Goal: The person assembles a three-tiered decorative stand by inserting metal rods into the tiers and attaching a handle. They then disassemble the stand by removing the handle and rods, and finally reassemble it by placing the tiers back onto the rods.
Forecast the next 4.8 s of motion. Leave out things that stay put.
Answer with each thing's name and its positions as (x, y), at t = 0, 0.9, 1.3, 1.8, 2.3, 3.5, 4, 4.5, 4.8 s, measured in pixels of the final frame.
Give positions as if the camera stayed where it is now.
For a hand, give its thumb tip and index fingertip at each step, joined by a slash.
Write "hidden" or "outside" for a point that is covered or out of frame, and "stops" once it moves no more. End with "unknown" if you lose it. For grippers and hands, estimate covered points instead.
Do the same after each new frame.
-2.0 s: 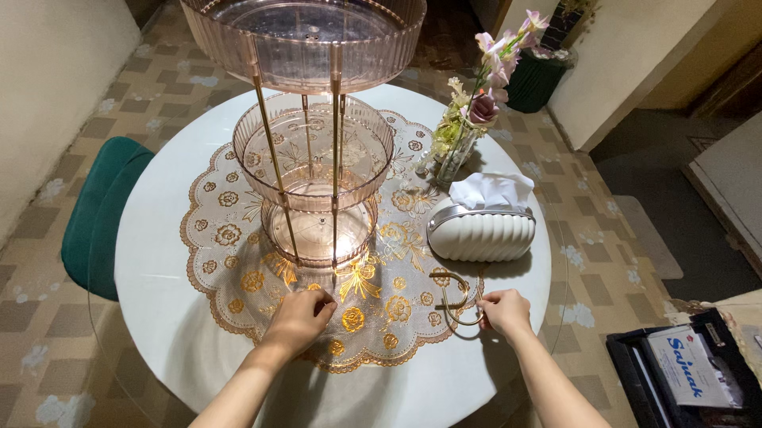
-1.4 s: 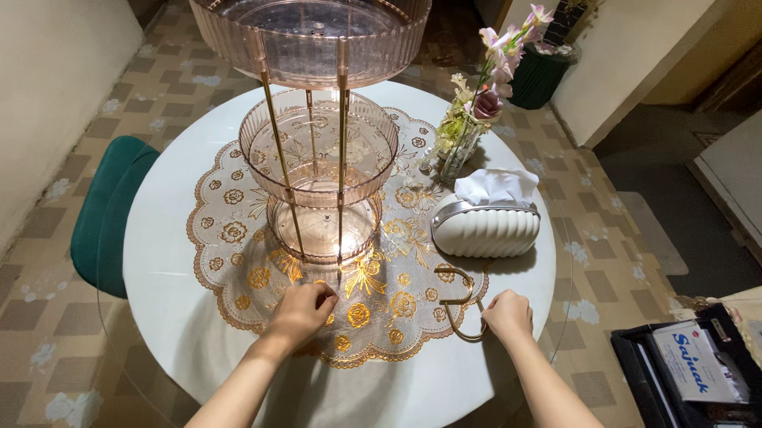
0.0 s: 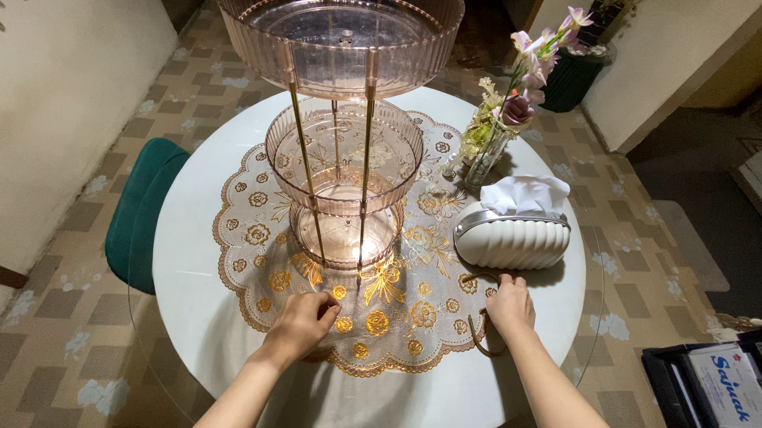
three-tier pink stand with gold rods: (344, 147) (344, 147) (344, 147) (344, 147) (344, 147) (334, 127) (335, 125) (340, 136) (348, 129)
gold U-shaped handle: (491, 283) (494, 296) (492, 311) (501, 308) (521, 324) hidden hidden hidden hidden
left hand: (337, 308)/(335, 308) (334, 312)/(332, 308) (335, 314)/(333, 310) (336, 316)/(334, 311) (341, 240)/(313, 191) (323, 27)/outside (206, 7)/outside (302, 81)/(297, 20) (323, 91)/(300, 4)
right hand: (494, 297)/(503, 279) (471, 304)/(480, 306) (473, 339)/(496, 325) (487, 327)/(503, 315) (408, 237)/(426, 192) (421, 43)/outside (375, 86)/(384, 23) (424, 85)/(441, 27) (476, 102)/(496, 75)

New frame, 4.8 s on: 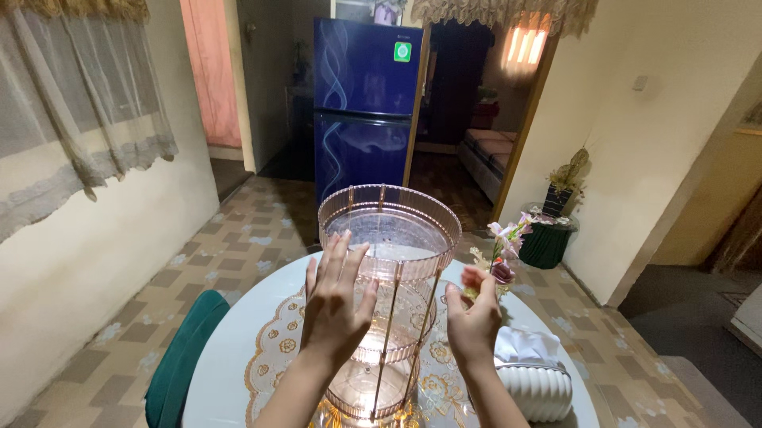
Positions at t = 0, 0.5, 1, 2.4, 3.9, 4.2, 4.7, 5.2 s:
left hand: (370, 285)/(362, 247) (370, 334)/(353, 313) (395, 375)/(365, 342) (388, 280)/(368, 281) (401, 279)/(380, 283) (405, 276)/(383, 274) (403, 272)/(383, 270) (402, 279)/(380, 278)
right hand: (452, 285)/(462, 270) (439, 269)/(453, 238) (400, 291)/(417, 278) (393, 307)/(387, 299) (401, 308)/(394, 298) (402, 312)/(392, 301) (399, 297)/(400, 297) (406, 311)/(396, 303)

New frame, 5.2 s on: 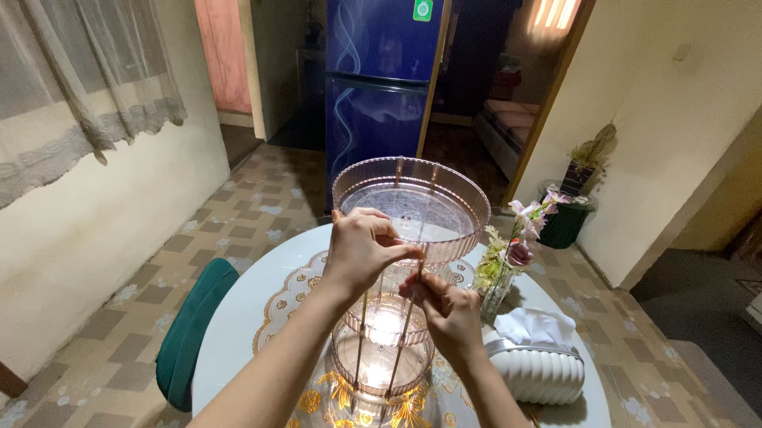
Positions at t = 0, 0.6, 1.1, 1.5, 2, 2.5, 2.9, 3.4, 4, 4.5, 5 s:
three-tier pink stand with gold rods: (394, 283) (392, 280) (396, 275) (397, 275) (396, 268) (399, 266) (405, 269) (404, 270) (397, 268) (397, 268) (417, 278)
left hand: (418, 255)/(394, 253) (421, 253)/(395, 248) (429, 251)/(406, 249) (429, 246)/(405, 245) (432, 242)/(410, 242) (431, 240)/(414, 241) (421, 246)/(397, 242) (417, 233)/(400, 236) (417, 224)/(394, 225) (406, 225)/(391, 226) (463, 256)/(436, 256)
right hand: (420, 289)/(410, 279) (429, 274)/(405, 274) (421, 269)/(427, 271) (420, 270)/(418, 275) (422, 267)/(422, 265) (429, 266)/(424, 273) (434, 270)/(410, 277) (421, 261)/(407, 272) (427, 247)/(406, 256) (415, 252)/(399, 257) (451, 275)/(448, 269)

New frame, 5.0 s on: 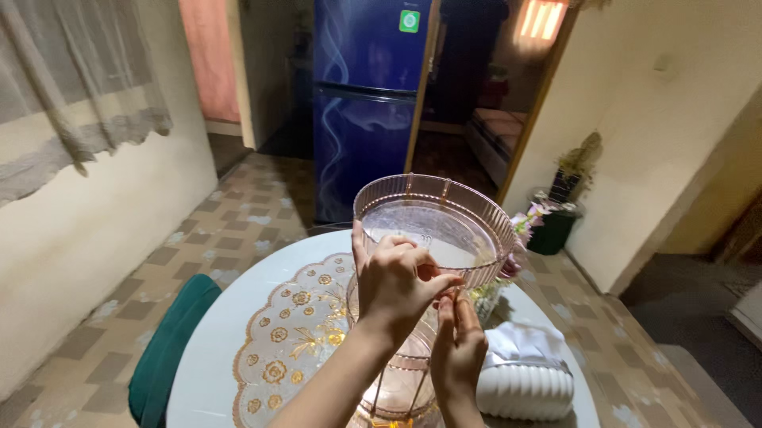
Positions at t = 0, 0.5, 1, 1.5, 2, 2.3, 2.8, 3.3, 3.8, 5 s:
three-tier pink stand with gold rods: (411, 303) (416, 313) (411, 304) (407, 292) (393, 308) (390, 293) (379, 296) (389, 284) (388, 289) (395, 315)
left hand: (460, 281)/(431, 281) (420, 287)/(395, 274) (420, 293)/(394, 280) (423, 286)/(387, 278) (402, 290)/(373, 281) (403, 277)/(377, 269) (416, 274)/(393, 273) (408, 265)/(385, 263) (436, 262)/(406, 262) (420, 280)/(390, 266)
right hand: (447, 299)/(444, 292) (429, 338)/(419, 332) (422, 302)/(399, 302) (414, 302)/(405, 300) (399, 319)/(387, 298) (400, 311)/(396, 297) (407, 302)/(398, 295) (411, 291)/(390, 294) (424, 281)/(418, 284) (429, 299)/(423, 284)

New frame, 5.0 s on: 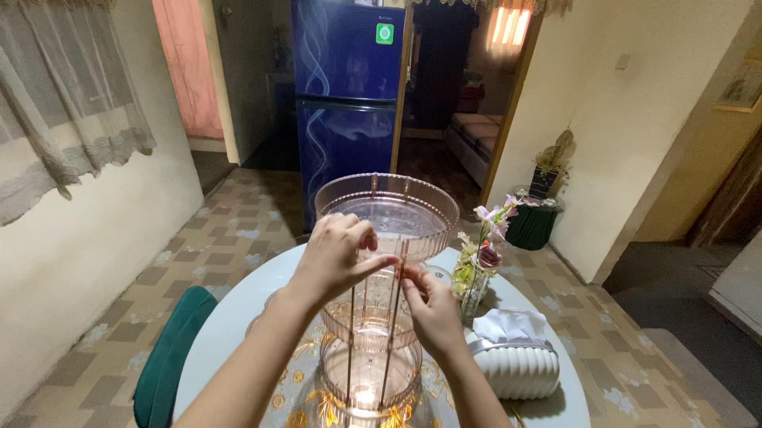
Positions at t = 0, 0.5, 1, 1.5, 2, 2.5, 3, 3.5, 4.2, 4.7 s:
three-tier pink stand with gold rods: (376, 297) (373, 296) (364, 292) (363, 285) (362, 281) (364, 278) (371, 281) (365, 279) (365, 286) (365, 292)
left hand: (396, 263)/(369, 252) (404, 255)/(374, 258) (404, 247)/(377, 250) (387, 253)/(355, 254) (399, 248)/(371, 250) (408, 241)/(387, 223) (373, 278)/(378, 278) (367, 272)/(370, 266) (375, 277)/(378, 273) (360, 274)/(361, 269)
right hand: (407, 282)/(402, 270) (406, 279)/(396, 271) (406, 271)/(395, 270) (391, 267)/(376, 276) (398, 262)/(393, 265) (407, 270)/(412, 257) (382, 239)/(380, 224) (371, 254)/(381, 245) (384, 264)/(393, 248) (369, 260)/(381, 245)

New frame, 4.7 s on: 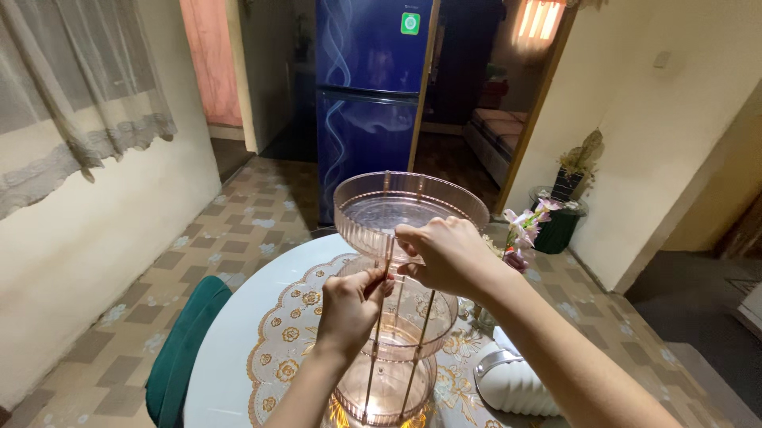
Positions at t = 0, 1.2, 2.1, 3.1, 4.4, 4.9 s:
three-tier pink stand with gold rods: (395, 301) (406, 281) (394, 291) (401, 297) (334, 358) (335, 381)
left hand: (390, 282)/(391, 275) (431, 245)/(408, 251) (444, 263)/(416, 271) (397, 324)/(362, 288) (344, 361)/(353, 326) (364, 389)/(372, 360)
right hand: (401, 267)/(415, 251) (434, 278)/(429, 275) (436, 286)/(433, 282) (456, 282)/(476, 262) (451, 349)/(465, 352) (455, 398)/(466, 402)

